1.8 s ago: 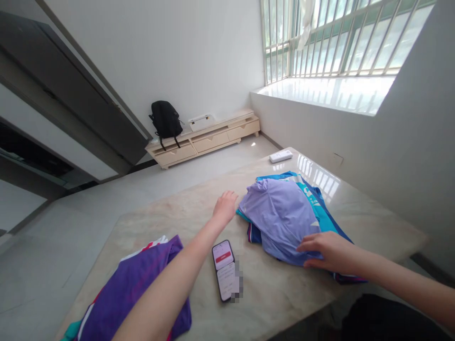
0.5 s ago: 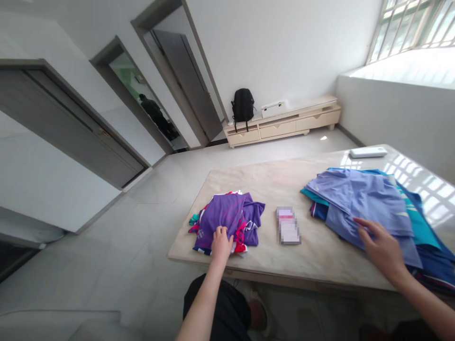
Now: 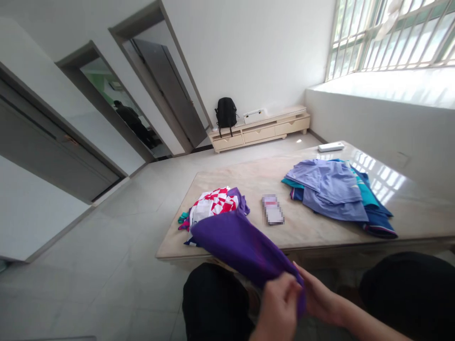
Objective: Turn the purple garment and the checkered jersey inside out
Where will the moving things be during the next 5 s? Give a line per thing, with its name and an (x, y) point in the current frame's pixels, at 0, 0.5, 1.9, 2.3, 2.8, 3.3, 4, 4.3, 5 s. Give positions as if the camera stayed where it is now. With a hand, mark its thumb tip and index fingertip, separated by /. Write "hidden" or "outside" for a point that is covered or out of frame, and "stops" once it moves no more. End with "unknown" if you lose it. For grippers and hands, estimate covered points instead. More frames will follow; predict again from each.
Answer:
dark purple jersey: (245, 248) (316, 338) outside outside (304, 272) (324, 261) outside hidden outside
right hand: (294, 264)/(275, 276) (316, 301)/(307, 303) (329, 309)/(303, 272) (317, 303)/(298, 287) (426, 224)/(416, 221) outside unknown

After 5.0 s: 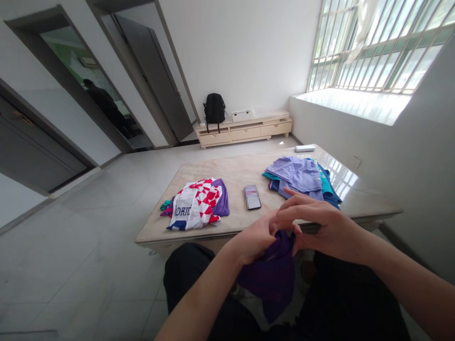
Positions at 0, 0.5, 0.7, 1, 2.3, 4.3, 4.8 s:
dark purple jersey: (272, 273) (285, 275) (290, 279) (292, 277) (300, 261) (303, 169) (304, 178)
left hand: (300, 247)/(301, 220) (281, 255)/(277, 233) (291, 272)/(295, 252) (300, 281)/(300, 255) unknown
right hand: (286, 248)/(275, 230) (302, 243)/(295, 240) (305, 245)/(292, 240) (304, 243)/(294, 239) (325, 223)/(321, 222) (326, 185)/(324, 187) unknown

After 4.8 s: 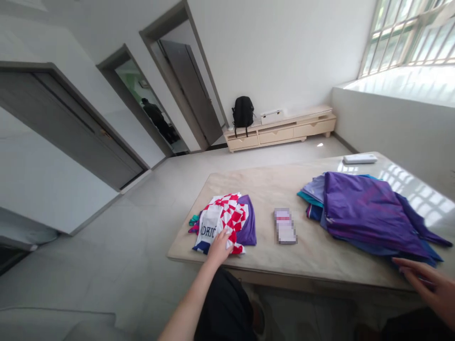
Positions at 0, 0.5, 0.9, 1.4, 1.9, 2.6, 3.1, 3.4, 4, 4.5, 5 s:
red and white checkered jersey: (220, 222) (223, 221) (224, 222) outside outside outside outside outside outside outside outside
left hand: (232, 245)/(233, 234) (225, 239)/(222, 237) (219, 232)/(216, 229) outside outside outside outside outside outside outside outside

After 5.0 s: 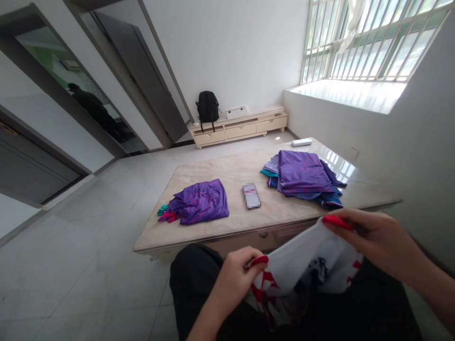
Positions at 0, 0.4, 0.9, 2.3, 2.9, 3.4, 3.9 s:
red and white checkered jersey: (307, 270) (290, 248) (288, 248) (288, 265) (283, 244) (278, 233) (278, 250)
left hand: (267, 264)/(267, 268) (240, 236)/(244, 236) (234, 228)/(246, 217) (236, 244)/(229, 247) (236, 209)/(236, 210) (240, 210)/(227, 214) (244, 227)/(229, 220)

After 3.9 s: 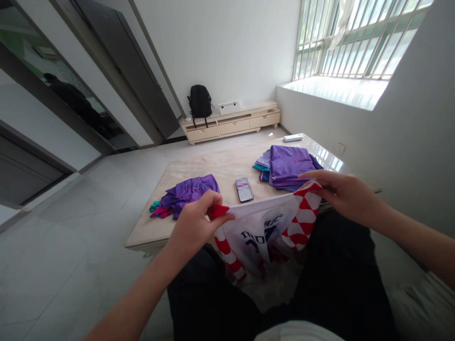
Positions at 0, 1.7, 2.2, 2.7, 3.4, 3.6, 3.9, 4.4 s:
red and white checkered jersey: (264, 235) (286, 264) (277, 269) (276, 257) (289, 239) (287, 236) (285, 235) (282, 229)
left hand: (233, 216)/(219, 210) (215, 308)/(219, 318) (270, 225)/(262, 230) (265, 220)/(253, 211) (269, 228)/(267, 217) (262, 221)/(263, 220) (275, 230)/(267, 213) (255, 212)/(258, 212)

